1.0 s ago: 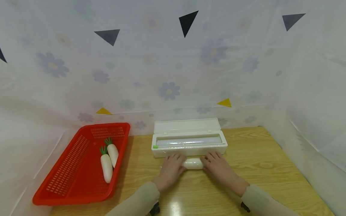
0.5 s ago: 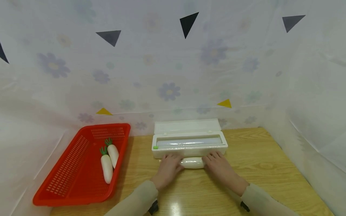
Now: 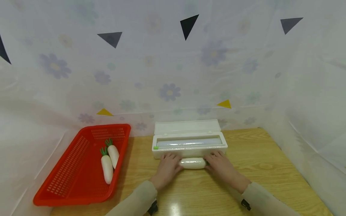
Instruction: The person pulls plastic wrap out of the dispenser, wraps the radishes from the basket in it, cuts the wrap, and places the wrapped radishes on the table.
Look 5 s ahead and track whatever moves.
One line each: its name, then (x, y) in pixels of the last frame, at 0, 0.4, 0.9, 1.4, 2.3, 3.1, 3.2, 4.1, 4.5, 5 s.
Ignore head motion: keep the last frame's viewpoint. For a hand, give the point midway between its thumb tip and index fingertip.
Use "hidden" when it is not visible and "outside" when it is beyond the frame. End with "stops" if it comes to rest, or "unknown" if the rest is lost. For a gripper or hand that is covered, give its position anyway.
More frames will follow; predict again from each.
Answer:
green cutter slider: (156, 148) (156, 148) (156, 148) (156, 148) (156, 148) (160, 148) (162, 148) (201, 145) (220, 143) (223, 143)
left hand: (185, 163) (182, 160) (163, 147) (160, 146) stops
right hand: (206, 163) (204, 162) (192, 153) (172, 148) (157, 148) (162, 148) (164, 148) (203, 145) (223, 144) (226, 144)

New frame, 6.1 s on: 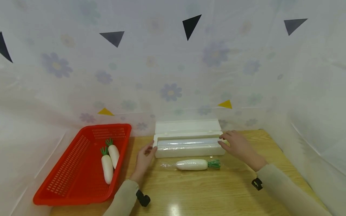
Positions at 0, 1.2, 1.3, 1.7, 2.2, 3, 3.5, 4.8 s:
white radish in plastic wrap: (195, 164) (195, 164) (195, 165) (194, 166) (193, 168) (193, 179) (193, 182) (191, 175)
left hand: (156, 145) (189, 166) (189, 166) (188, 165) (186, 165) (186, 180) (186, 182) (182, 175)
right hand: (221, 142) (203, 163) (203, 165) (202, 167) (200, 168) (200, 177) (201, 183) (200, 174)

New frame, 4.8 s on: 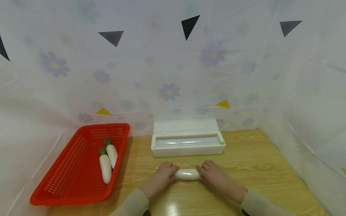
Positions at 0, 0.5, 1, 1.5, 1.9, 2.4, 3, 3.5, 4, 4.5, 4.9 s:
white radish in plastic wrap: (190, 174) (190, 171) (189, 168) (189, 164) (189, 167) (191, 176) (190, 173) (189, 170) (189, 168) (190, 174) (189, 174)
left hand: (181, 174) (179, 172) (180, 167) (179, 165) (178, 166) (178, 178) (178, 176) (177, 171) (177, 172) (177, 178) (175, 176)

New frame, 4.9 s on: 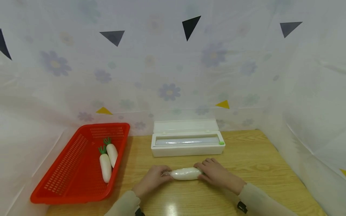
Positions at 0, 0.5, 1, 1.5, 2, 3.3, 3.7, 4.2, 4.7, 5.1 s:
left hand: (175, 176) (169, 174) (176, 170) (180, 171) (184, 170) (186, 171) (184, 172) (176, 170) stops
right hand: (197, 171) (197, 171) (197, 171) (197, 170) (196, 170) (196, 171) (197, 169) (209, 166) stops

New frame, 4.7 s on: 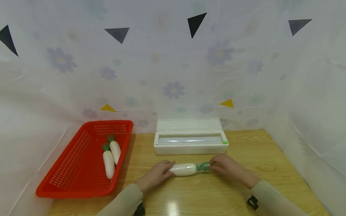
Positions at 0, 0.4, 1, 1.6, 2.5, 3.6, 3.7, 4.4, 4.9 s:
white radish in plastic wrap: (187, 169) (187, 169) (186, 169) (187, 169) (187, 170) (189, 178) (189, 179) (191, 183) (194, 185)
left hand: (177, 168) (177, 168) (177, 168) (178, 168) (178, 168) (185, 181) (184, 180) (189, 189) (195, 192)
right hand: (211, 167) (212, 167) (211, 164) (211, 163) (208, 162) (207, 167) (206, 167) (201, 178) (198, 179)

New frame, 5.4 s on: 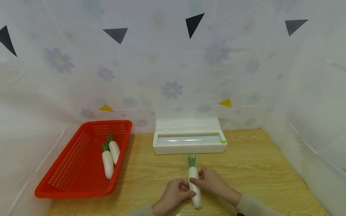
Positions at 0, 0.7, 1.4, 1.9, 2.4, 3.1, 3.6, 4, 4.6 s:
white radish in plastic wrap: (195, 184) (227, 184) (260, 161) (262, 147) (258, 145) stops
left hand: (194, 192) (173, 179) (163, 174) (162, 176) (162, 176) (162, 176) (164, 170) (165, 150) (162, 143)
right hand: (196, 179) (227, 179) (262, 158) (266, 143) (262, 142) (261, 141) (256, 135) (235, 135) (217, 142)

